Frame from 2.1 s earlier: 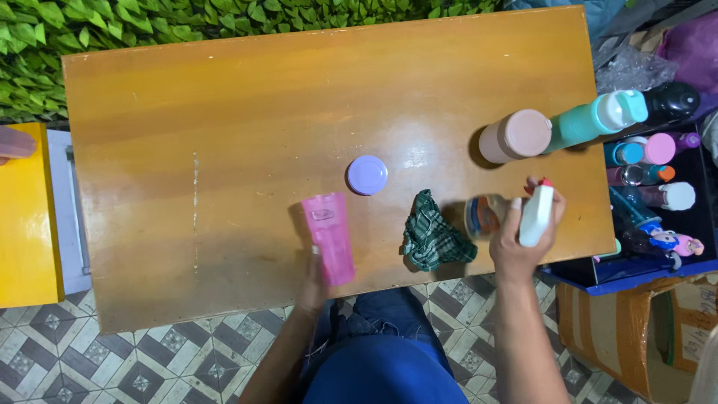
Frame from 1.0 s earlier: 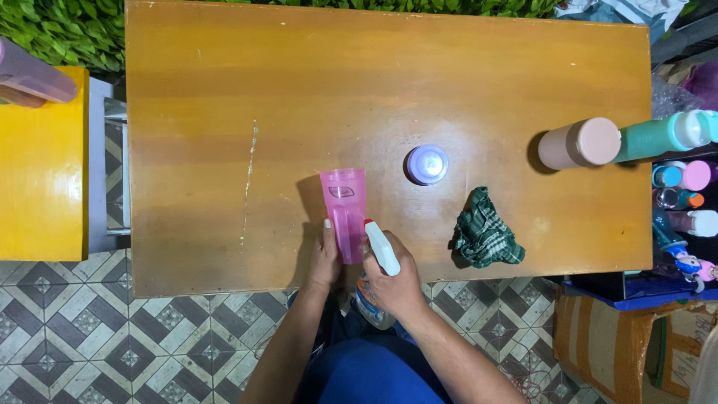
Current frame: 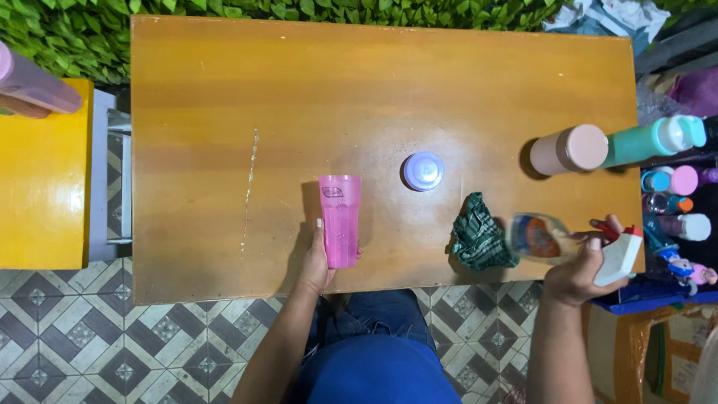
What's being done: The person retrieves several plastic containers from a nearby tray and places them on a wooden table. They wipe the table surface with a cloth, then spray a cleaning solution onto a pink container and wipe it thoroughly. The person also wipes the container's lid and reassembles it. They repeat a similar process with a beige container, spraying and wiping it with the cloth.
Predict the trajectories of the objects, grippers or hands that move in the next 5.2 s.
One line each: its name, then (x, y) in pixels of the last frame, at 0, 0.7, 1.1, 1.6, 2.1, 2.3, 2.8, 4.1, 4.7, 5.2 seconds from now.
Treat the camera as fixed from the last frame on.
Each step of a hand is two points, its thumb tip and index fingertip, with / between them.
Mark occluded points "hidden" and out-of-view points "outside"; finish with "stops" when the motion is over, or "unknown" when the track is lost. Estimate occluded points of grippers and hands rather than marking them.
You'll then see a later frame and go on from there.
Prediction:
translucent pink plastic container: (340, 220) (340, 223) (350, 231) (355, 232) (354, 220) (362, 239) (364, 247) (357, 221) (341, 234) (345, 232)
spray bottle with white and red trigger: (561, 244) (540, 230) (548, 231) stops
green plaid cloth: (480, 237) (480, 237) (480, 237) (395, 257) (328, 248) (353, 232) (369, 218) (317, 234) (359, 208) (365, 203)
left hand: (318, 222)/(348, 227) (317, 226)/(348, 231) (325, 235)/(351, 236) (329, 238)/(348, 242) (340, 246)/(347, 235) (347, 243)/(354, 241) (342, 241)/(345, 237) (304, 245)/(316, 233) (304, 239)/(318, 238) (309, 235)/(331, 251)
right hand: (593, 244)/(619, 221) (552, 228)/(576, 207) (477, 274)/(507, 258) (394, 273)/(404, 253) (333, 268)/(324, 241) (354, 254)/(345, 229) (364, 236)/(358, 215) (318, 250)/(322, 221) (352, 230)/(354, 204) (366, 226)/(367, 202)

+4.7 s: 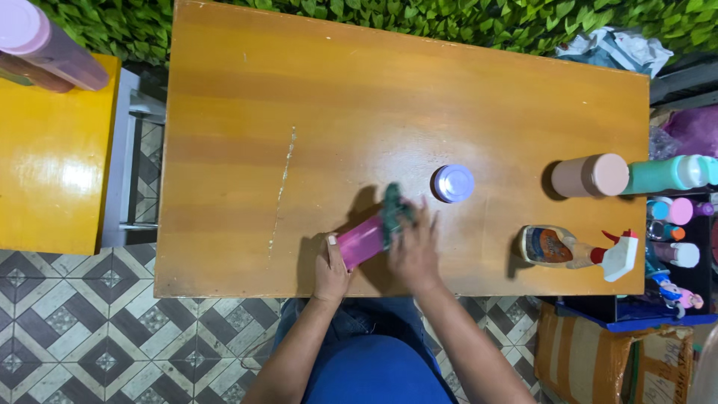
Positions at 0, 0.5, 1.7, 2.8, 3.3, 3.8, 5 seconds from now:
translucent pink plastic container: (370, 237) (377, 236) (378, 232) (378, 232) (393, 222) stops
green plaid cloth: (394, 213) (399, 209) (403, 200) (403, 196) (353, 230) (364, 222) (364, 227)
left hand: (334, 238)/(346, 239) (341, 236)/(359, 253) (355, 246)/(350, 233) (345, 238)/(348, 237) (345, 239)/(341, 229) (341, 239)/(342, 232) (373, 266)/(346, 235)
right hand: (391, 236)/(396, 209) (404, 233)/(409, 208) (411, 223)/(410, 200) (410, 218)/(409, 200) (362, 250)/(362, 229) (375, 241)/(376, 217) (382, 247)/(375, 229)

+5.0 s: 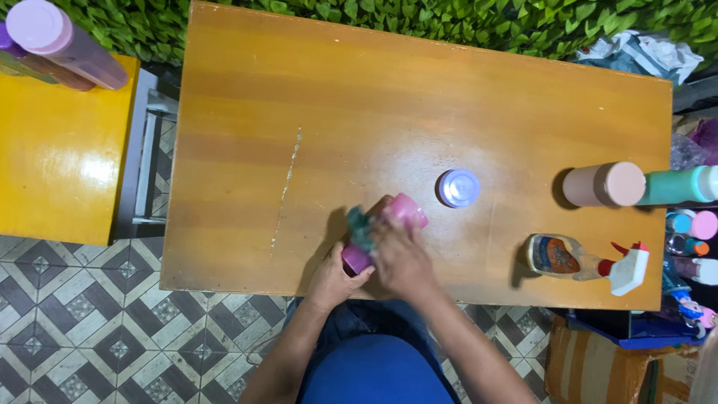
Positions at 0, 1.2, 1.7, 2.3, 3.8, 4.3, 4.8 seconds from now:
translucent pink plastic container: (390, 224) (371, 232) (371, 234) (385, 236) (370, 259) (368, 262) (366, 276)
green plaid cloth: (360, 229) (387, 198) (396, 199) (452, 217) (405, 283) (390, 279) (370, 288)
left hand: (371, 268)/(345, 237) (363, 257)/(343, 231) (344, 240)/(348, 264) (338, 235)/(352, 259) (331, 233)/(337, 239) (328, 230)/(336, 246) (339, 226)/(343, 227)
right hand: (378, 250)/(372, 231) (394, 220)/(396, 202) (395, 222)/(401, 201) (455, 212)/(459, 202) (406, 285)/(396, 262) (384, 307)/(387, 265) (367, 325)/(362, 299)

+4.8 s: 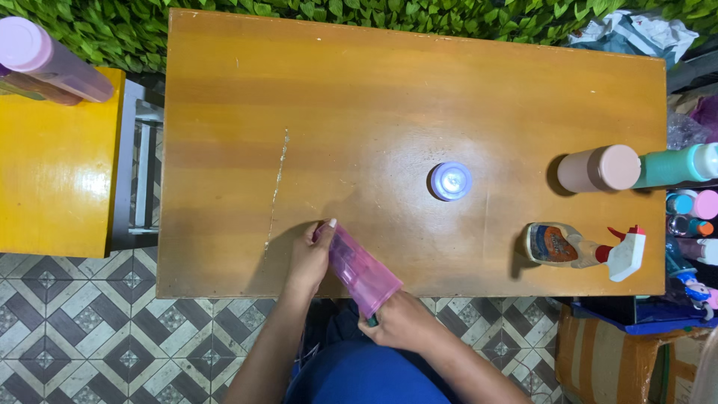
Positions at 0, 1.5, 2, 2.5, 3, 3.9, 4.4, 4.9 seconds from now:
translucent pink plastic container: (361, 270) (371, 255) (398, 249) (409, 249) (407, 251) (415, 264) (361, 221) (354, 235)
green plaid cloth: (366, 283) (374, 257) (401, 251) (417, 255) (418, 254) (460, 236) (427, 224) (416, 240)
left hand: (331, 223)/(336, 223) (342, 209)/(341, 208) (366, 205)/(361, 205) (376, 207)/(378, 219) (372, 212)/(368, 218) (399, 276)/(397, 266) (378, 236)/(376, 218) (400, 242)/(380, 227)
right hand: (364, 319)/(358, 294) (377, 291)/(360, 260) (412, 279)/(388, 252) (417, 279)/(398, 251) (424, 280)/(408, 255) (436, 250)/(437, 241) (442, 220)/(436, 211) (408, 220)/(399, 228)

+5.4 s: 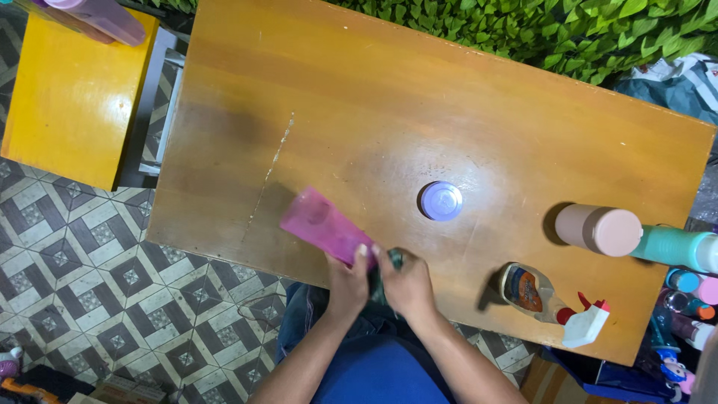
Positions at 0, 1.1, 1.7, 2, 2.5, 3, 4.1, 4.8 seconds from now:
translucent pink plastic container: (328, 230) (373, 263) (362, 278) (362, 261) (362, 270) (365, 269) (378, 268) (349, 224)
green plaid cloth: (385, 275) (415, 259) (383, 292) (399, 276) (384, 284) (390, 282) (434, 259) (393, 254)
left hand: (361, 245)/(344, 229) (355, 284)/(352, 246) (330, 236)/(334, 253) (335, 254)/(331, 238) (329, 244)/(332, 239) (336, 237)/(325, 219) (362, 271)/(355, 262) (367, 264)/(362, 238)
right hand: (377, 254)/(382, 270) (410, 280)/(398, 257) (371, 317)/(373, 300) (400, 256)/(391, 264) (368, 305)/(368, 284) (371, 304)/(370, 279) (427, 244)/(423, 257) (390, 249)/(376, 251)

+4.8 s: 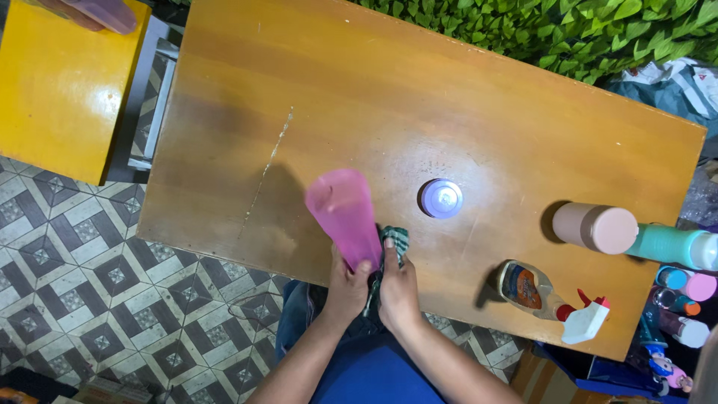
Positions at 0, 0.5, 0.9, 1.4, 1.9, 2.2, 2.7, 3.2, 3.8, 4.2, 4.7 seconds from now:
translucent pink plastic container: (347, 219) (354, 229) (319, 170) (313, 151) (294, 140) stops
green plaid cloth: (390, 249) (386, 272) (405, 247) (406, 253) (414, 228) (405, 220) (372, 265) (395, 270) (346, 267) (334, 276) (347, 265)
round lavender lid: (441, 199) (441, 199) (441, 199) (441, 199) (441, 199) (443, 191) (373, 225) (339, 241) (338, 253) (327, 261) (339, 265)
left hand: (365, 259)/(358, 233) (378, 270)/(368, 241) (341, 207)/(315, 184) (338, 178)/(321, 163) (329, 165)/(308, 150) (321, 196)/(298, 166) (352, 238)/(358, 209) (333, 248)/(344, 220) (326, 248)/(351, 240) (325, 243)/(350, 258) (332, 249)/(356, 250)
right hand: (387, 244)/(373, 247) (388, 243)/(374, 245) (414, 249)/(413, 248) (417, 266)/(429, 261) (425, 232)/(462, 207) (419, 222)/(447, 187) (375, 267)/(382, 251) (410, 276)/(430, 257) (329, 291)/(345, 257) (326, 319)/(317, 287) (339, 306)/(339, 270)

